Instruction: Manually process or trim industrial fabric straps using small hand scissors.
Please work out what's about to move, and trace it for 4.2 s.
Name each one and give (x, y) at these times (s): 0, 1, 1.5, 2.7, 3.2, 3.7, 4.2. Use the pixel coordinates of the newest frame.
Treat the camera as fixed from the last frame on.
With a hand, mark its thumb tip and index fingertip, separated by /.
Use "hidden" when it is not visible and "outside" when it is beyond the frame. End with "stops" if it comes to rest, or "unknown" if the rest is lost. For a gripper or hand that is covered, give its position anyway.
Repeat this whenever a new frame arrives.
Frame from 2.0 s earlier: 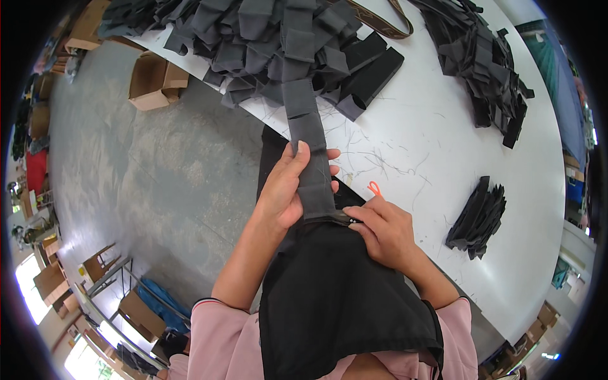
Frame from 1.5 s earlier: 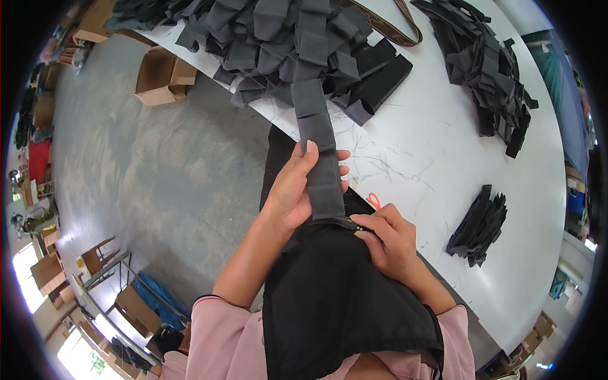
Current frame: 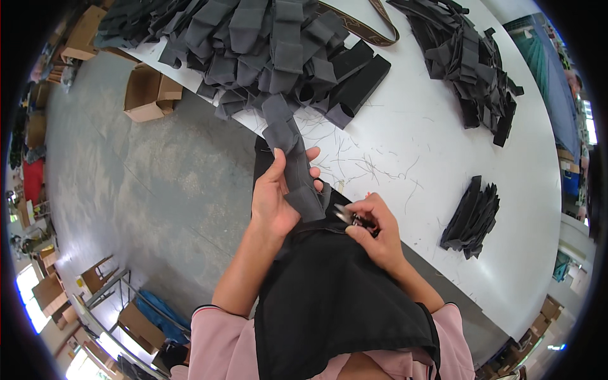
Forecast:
small thread snips with orange cord: (355, 218) (329, 247) (385, 217) (334, 210) (333, 218) (322, 218) (351, 203)
dark gray looped fabric strap: (293, 160) (294, 158) (282, 151) (296, 160) (299, 164) (306, 166) (323, 178)
left hand: (273, 148)/(310, 149) (287, 144)/(299, 140) (275, 138)/(288, 135) (290, 152)/(303, 154) (295, 155)/(307, 153) (298, 158)/(314, 160) (319, 191)/(312, 162)
right hand: (346, 227)/(349, 209) (331, 234)/(324, 232) (360, 229)/(360, 218) (340, 219)/(338, 204) (341, 223)/(338, 208) (326, 225)/(327, 214) (349, 200)/(341, 178)

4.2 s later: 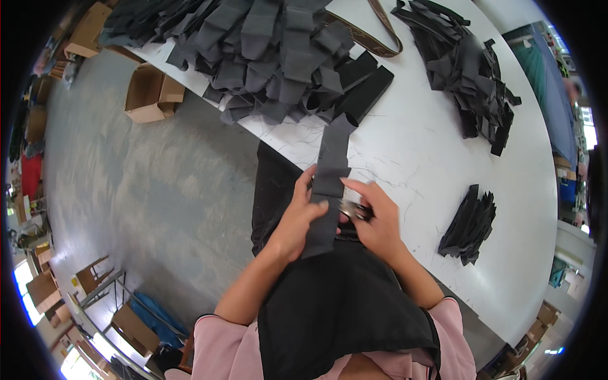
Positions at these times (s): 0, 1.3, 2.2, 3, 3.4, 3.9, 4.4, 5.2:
small thread snips with orange cord: (355, 210) (360, 215) (362, 220) (350, 220) (361, 215) (368, 212) (361, 187) (366, 206)
dark gray looped fabric strap: (329, 185) (321, 223) (322, 226) (325, 231) (306, 209) (328, 201) stops
left hand: (325, 198)/(318, 169) (335, 231)/(330, 201) (337, 243)/(332, 206) (340, 254)/(336, 213) (297, 180)/(304, 188) (286, 169)/(293, 167) (323, 208)/(325, 198) (325, 198)/(327, 198)
right hand: (353, 208)/(347, 185) (355, 221)/(359, 206) (358, 225)/(364, 213) (348, 225)/(353, 215) (347, 224)/(354, 209) (343, 216)/(343, 208) (340, 196)/(343, 200) (364, 213)/(372, 195)

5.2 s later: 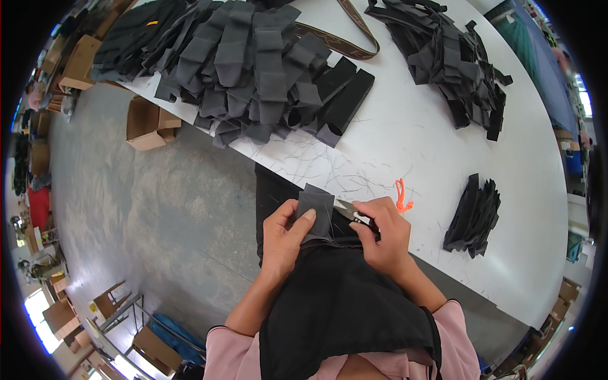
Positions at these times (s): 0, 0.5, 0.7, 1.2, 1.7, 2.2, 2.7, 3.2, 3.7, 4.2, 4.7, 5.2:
small thread snips with orange cord: (354, 214) (352, 215) (345, 212) (346, 216) (346, 223) (348, 224) (348, 226) (347, 226) (352, 223) (327, 188) (341, 235) (335, 233)
dark gray looped fabric strap: (316, 213) (319, 215) (320, 217) (323, 221) (324, 225) (325, 226) (325, 225) (326, 227) (325, 222) (315, 224) (299, 226) (304, 226)
left hand: (313, 211)/(316, 211) (319, 216)/(320, 217) (321, 219)/(318, 220) (324, 224)/(321, 225) (315, 222)/(315, 227) (316, 222)/(317, 225) (316, 222)/(318, 223) (319, 222)/(320, 224) (313, 219)/(317, 227) (304, 214)/(318, 210) (287, 201)/(299, 201) (296, 200)/(307, 205)
right hand: (354, 221)/(358, 203) (350, 222)/(354, 206) (351, 218)/(350, 203) (348, 223)/(348, 208) (349, 226)/(349, 213) (351, 229)/(352, 216) (347, 229)/(350, 217) (345, 228)/(350, 217) (342, 230)/(339, 210) (312, 196)/(319, 206) (336, 243)/(339, 226) (337, 240)/(337, 224)

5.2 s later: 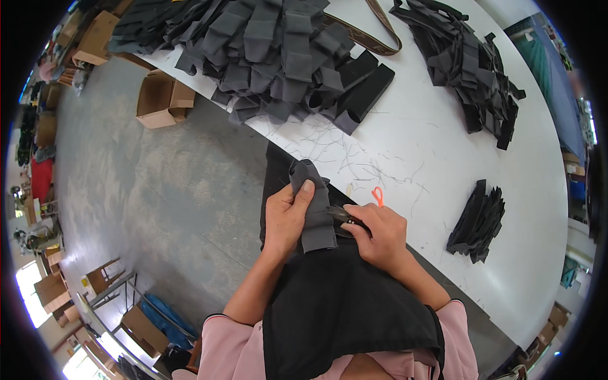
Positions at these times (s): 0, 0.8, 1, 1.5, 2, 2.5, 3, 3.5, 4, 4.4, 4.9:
small thread snips with orange cord: (346, 218) (348, 213) (348, 212) (358, 214) (344, 216) (358, 216) (348, 223) (348, 226) (354, 224) (389, 228) (475, 218)
dark gray looped fabric strap: (314, 207) (319, 201) (320, 200) (321, 199) (326, 203) (328, 206) (332, 208) (333, 211) (335, 207) (357, 212) (350, 76)
left hand: (310, 180)/(319, 188) (314, 178)/(323, 186) (315, 177)/(325, 185) (319, 177)/(326, 183) (324, 178)/(331, 185) (329, 182)/(336, 192) (332, 183)/(338, 192) (333, 187)/(336, 196) (335, 186)/(338, 196) (357, 189)/(363, 204) (349, 101)/(334, 103)
right hand: (347, 225)/(349, 208) (351, 219)/(352, 205) (351, 218)/(352, 203) (352, 219)/(357, 203) (350, 221)/(351, 208) (351, 227)/(357, 209) (350, 228)/(355, 216) (350, 232)/(355, 219) (357, 230)/(363, 219) (368, 236)/(376, 234) (470, 215)/(476, 214)

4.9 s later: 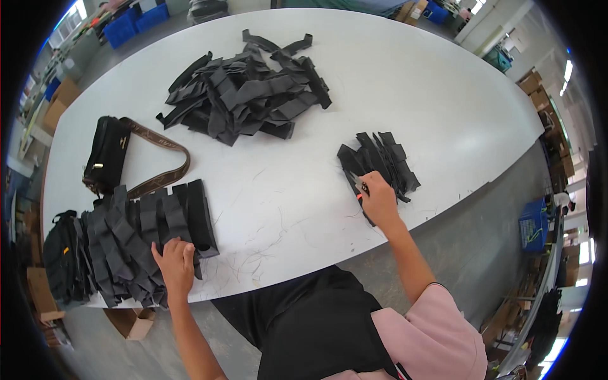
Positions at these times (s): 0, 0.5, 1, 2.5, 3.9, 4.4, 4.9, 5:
small thread snips with orange cord: (361, 185) (319, 205) (273, 245) (258, 282) (268, 288) (263, 297) (270, 295) (272, 297)
dark gray looped fabric strap: (353, 173) (306, 200) (254, 243) (254, 302) (262, 309) (263, 317) stops
dark gray looped fabric strap: (367, 167) (328, 187) (331, 190) stops
left hand: (189, 245)/(188, 251) (269, 259)/(247, 232) (260, 261)/(248, 243) (231, 280)/(250, 282) (242, 283)/(261, 290) (249, 284)/(266, 292) (255, 285)/(270, 292) (255, 285)/(272, 293)
right hand: (354, 190)/(358, 181) (305, 224)/(309, 196) (268, 251)/(263, 232) (268, 276)/(248, 274) (278, 288)/(261, 284) (276, 287)/(262, 293) (281, 293)/(267, 292) (281, 291)/(269, 292)

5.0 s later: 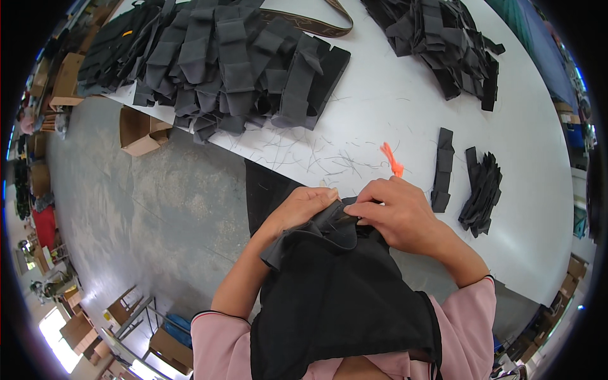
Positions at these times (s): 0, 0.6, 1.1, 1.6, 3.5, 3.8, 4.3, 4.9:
small thread snips with orange cord: (352, 218) (349, 222) (355, 216) (360, 198) (345, 208) (341, 222) (341, 226) (344, 198)
dark gray looped fabric strap: (315, 229) (314, 233) (317, 224) (336, 176) (311, 160) (307, 163) (305, 165) (305, 159)
left hand: (336, 190)/(340, 210) (337, 193)/(342, 214) (324, 192)/(327, 201) (327, 198)/(322, 164) (305, 164)/(326, 159) (286, 158)/(321, 148) (290, 161)/(319, 151) (296, 169)/(318, 153)
right hand: (365, 219)/(357, 212) (361, 223)/(349, 215) (361, 230)/(357, 211) (358, 190)/(357, 184) (329, 212)/(339, 195) (339, 226)/(347, 212) (340, 229)/(346, 215) (343, 204)/(350, 189)

